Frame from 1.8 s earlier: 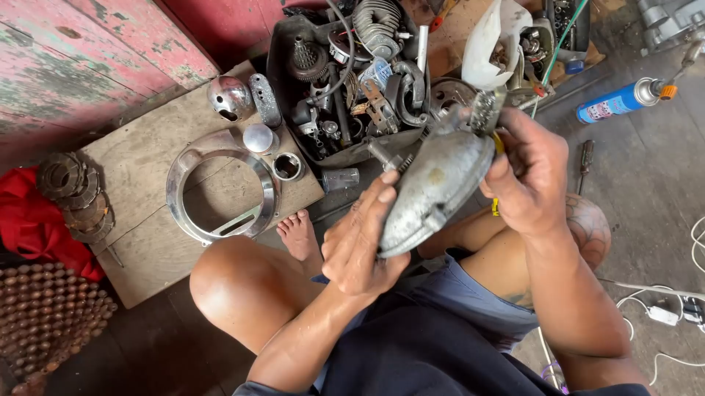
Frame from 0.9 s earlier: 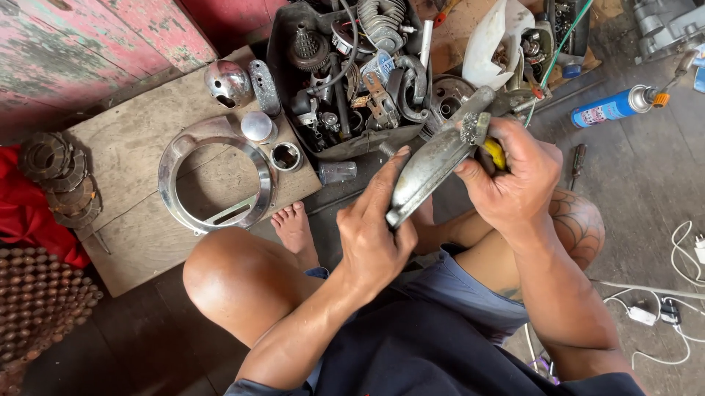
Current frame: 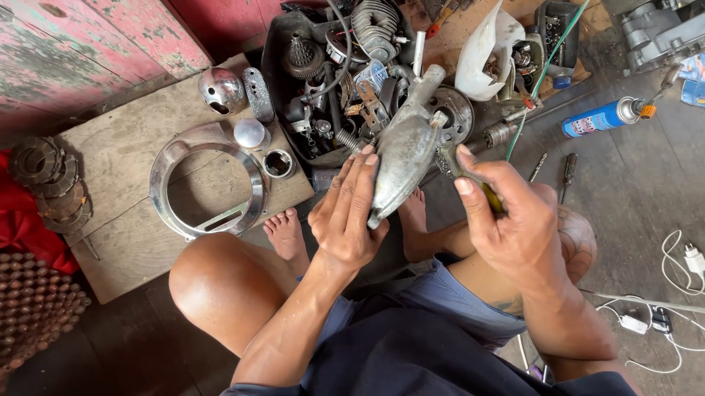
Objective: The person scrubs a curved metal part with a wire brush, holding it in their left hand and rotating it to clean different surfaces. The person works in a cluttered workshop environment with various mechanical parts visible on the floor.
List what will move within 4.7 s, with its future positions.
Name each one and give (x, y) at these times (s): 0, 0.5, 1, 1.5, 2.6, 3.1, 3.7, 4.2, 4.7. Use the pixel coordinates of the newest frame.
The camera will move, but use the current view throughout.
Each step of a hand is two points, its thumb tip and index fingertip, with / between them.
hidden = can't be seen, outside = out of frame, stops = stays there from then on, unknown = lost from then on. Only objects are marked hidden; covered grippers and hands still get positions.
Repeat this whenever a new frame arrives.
curved silver metal engine cover: (403, 154) (404, 149) (404, 149) (400, 153) (403, 157) (412, 158) (401, 157) (401, 163) (414, 185)
yellow-handled wire brush: (480, 187) (443, 207) (431, 200) (422, 199) (428, 203) (484, 183) (441, 193) (466, 182) (460, 186)
left hand: (371, 211)/(369, 161) (360, 198)/(374, 151) (371, 195)/(374, 148) (373, 189)/(372, 145) (383, 193)/(381, 149) (376, 191)/(381, 155) (379, 188)/(377, 151) (374, 196)/(376, 152) (400, 192)/(407, 169)
right hand: (462, 185)/(467, 172) (437, 208)/(431, 206) (425, 203)/(425, 199) (407, 194)/(396, 192) (416, 197)/(408, 199) (469, 180)/(476, 165) (436, 189)/(434, 190) (451, 177)/(454, 145) (435, 177)/(437, 164)

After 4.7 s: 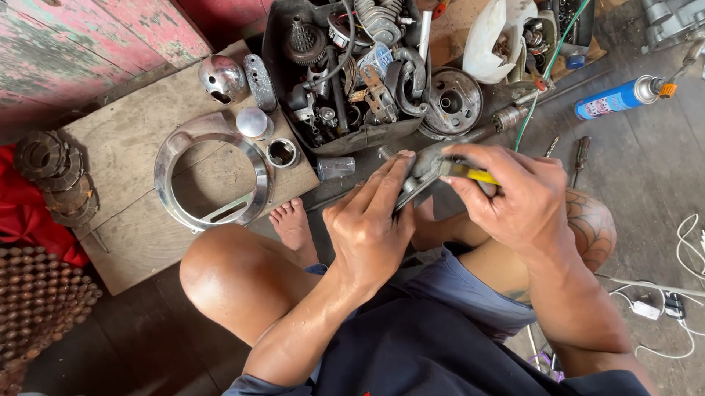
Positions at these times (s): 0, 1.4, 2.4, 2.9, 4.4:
curved silver metal engine cover: (422, 173) (409, 150) (399, 139) (396, 139) (406, 150)
yellow-handled wire brush: (471, 173) (486, 180) (465, 154) (454, 165) (477, 151)
left hand: (408, 180)/(414, 156) (367, 185)/(378, 142) (378, 163)/(373, 132) (376, 169)/(367, 133) (377, 170)/(381, 142)
right hand: (444, 164)/(447, 151) (473, 181)/(475, 161) (435, 165)/(430, 168) (435, 153)/(431, 156) (464, 144)/(457, 136)

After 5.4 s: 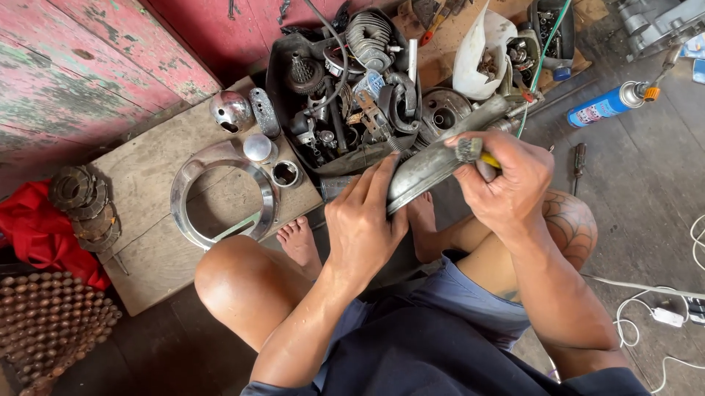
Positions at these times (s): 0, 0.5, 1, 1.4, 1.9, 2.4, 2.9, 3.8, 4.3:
curved silver metal engine cover: (430, 167) (407, 148) (408, 140) (401, 142) (398, 144) (396, 146) (392, 144) (390, 156) (395, 146)
yellow-handled wire brush: (485, 157) (487, 156) (470, 170) (470, 159) (460, 167) (448, 167) (431, 176) (425, 179) (431, 181)
left hand: (398, 189)/(398, 156) (368, 180)/(374, 146) (376, 181)/(377, 141) (376, 180)/(372, 144) (371, 187)/(368, 147) (372, 187)/(366, 146) (367, 179)/(361, 148) stops
right hand: (448, 144)/(454, 144) (484, 151)/(482, 126) (448, 156)/(441, 158) (452, 157)/(441, 155) (445, 164)/(436, 162) (431, 158)/(424, 163) (416, 167)/(405, 170) (411, 177)/(399, 182) (418, 179)/(407, 182)

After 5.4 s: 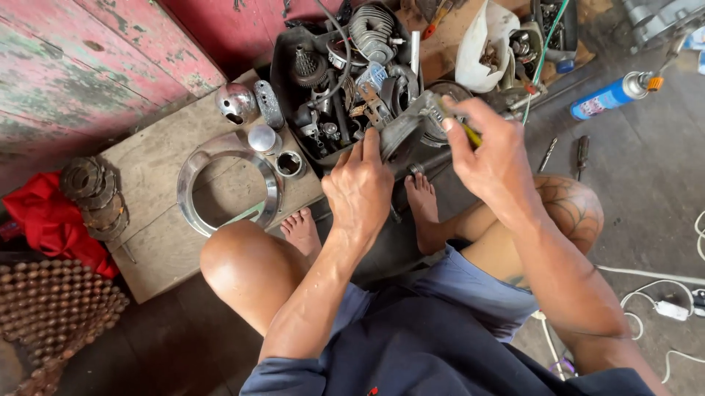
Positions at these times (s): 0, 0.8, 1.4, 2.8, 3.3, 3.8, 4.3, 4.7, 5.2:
curved silver metal engine cover: (402, 130) (399, 125) (394, 126) (399, 125) (401, 124) (402, 128) (429, 152) (443, 145) (405, 146)
yellow-handled wire brush: (463, 130) (423, 163) (448, 146) (455, 151) (454, 149) (440, 155) (487, 140) (524, 133) (504, 120)
left hand: (370, 162)/(370, 134) (375, 160)/(367, 127) (371, 159)/(368, 125) (372, 157)/(373, 126) (373, 155)/(374, 125) (376, 154)/(375, 127) (369, 177)/(392, 147) (400, 179)/(360, 117) (384, 187)/(371, 140)
right hand: (448, 124)/(440, 112) (406, 154)/(399, 158) (433, 144)/(423, 139) (440, 140)/(431, 140) (443, 137)/(436, 134) (443, 138)/(436, 123) (451, 135)/(470, 133) (496, 118)/(503, 114) (507, 122)/(511, 88)

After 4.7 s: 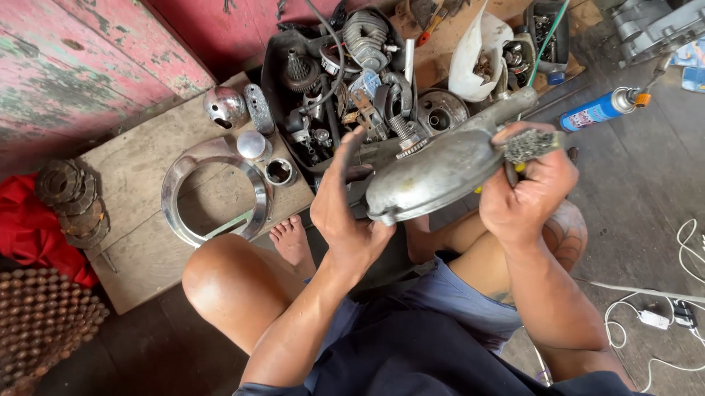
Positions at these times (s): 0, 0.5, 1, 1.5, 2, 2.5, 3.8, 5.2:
curved silver metal engine cover: (437, 173) (398, 174) (394, 157) (391, 153) (382, 149) stops
yellow-handled wire brush: (520, 161) (500, 147) (479, 163) (453, 185) (459, 167) (428, 193) (439, 191) (431, 171)
left hand: (393, 213)/(351, 143) (376, 218)/(362, 164) (381, 189)/(359, 154) (359, 171)/(361, 142) (350, 175)/(356, 140) (352, 181)/(356, 143) (346, 182)/(349, 149) (363, 185)/(350, 145)
right hand: (491, 144)/(499, 139) (503, 150)/(507, 114) (473, 164)/(467, 141) (440, 181)/(431, 174) (417, 183)/(407, 176) (408, 183)/(401, 178) (420, 184)/(415, 178) (424, 172)/(413, 167)

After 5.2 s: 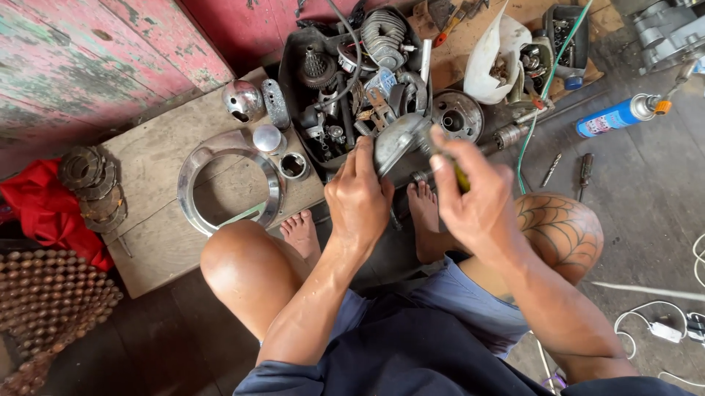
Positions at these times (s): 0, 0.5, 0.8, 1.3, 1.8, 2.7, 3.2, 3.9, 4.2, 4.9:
curved silver metal engine cover: (399, 143) (414, 149) (426, 165) (416, 154) (465, 170) (412, 148) (420, 145) (412, 138) (406, 139) (398, 132)
yellow-handled wire brush: (449, 164) (497, 139) (519, 139) (499, 144) (548, 140) (500, 155) (490, 149) (470, 170) (468, 161) (444, 161)
left hand: (379, 178)/(369, 137) (374, 186)/(374, 141) (401, 196)/(386, 157) (356, 173)/(363, 152) (456, 215)/(426, 171) (371, 171)/(383, 135) (381, 175)/(392, 132) (375, 180)/(383, 131) (379, 185)/(380, 131) (384, 170)/(384, 132)
right hand: (443, 165)/(432, 159) (491, 132)/(506, 104) (512, 151)/(517, 107) (449, 147)/(495, 90) (524, 148)/(570, 93) (491, 155)/(505, 131) (484, 149)/(486, 125) (457, 163)/(457, 145) (453, 153)/(451, 138) (418, 162)/(411, 154)

